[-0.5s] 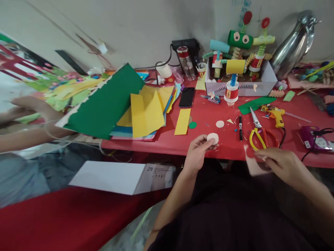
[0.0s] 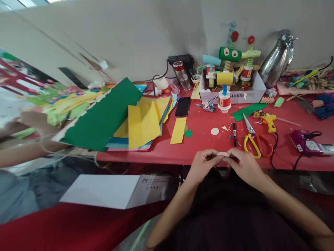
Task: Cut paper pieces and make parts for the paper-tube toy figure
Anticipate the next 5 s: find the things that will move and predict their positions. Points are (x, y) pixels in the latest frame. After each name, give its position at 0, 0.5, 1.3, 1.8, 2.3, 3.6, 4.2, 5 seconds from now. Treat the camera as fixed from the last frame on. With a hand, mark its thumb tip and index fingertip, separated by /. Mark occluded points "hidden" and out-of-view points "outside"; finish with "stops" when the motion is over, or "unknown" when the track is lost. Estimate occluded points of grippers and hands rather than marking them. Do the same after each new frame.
pale pink paper circle: (223, 155) (203, 123) (214, 79) (215, 81) (207, 129) stops
pale pink paper circle: (214, 131) (214, 130) (231, 82) (228, 84) (215, 122) (212, 119) (214, 116) (215, 116)
left hand: (225, 157)/(223, 158) (204, 126)/(201, 129) (211, 81)/(211, 82) (212, 83)/(212, 84) (212, 120)/(215, 119) (213, 120)/(211, 121) (213, 117)/(214, 119) (215, 119)/(215, 118)
right hand: (224, 157)/(224, 161) (212, 130)/(216, 126) (235, 81)/(234, 84) (228, 85)/(229, 88) (218, 121)/(218, 123) (215, 123)/(214, 122) (216, 118)/(217, 120) (216, 117)/(217, 118)

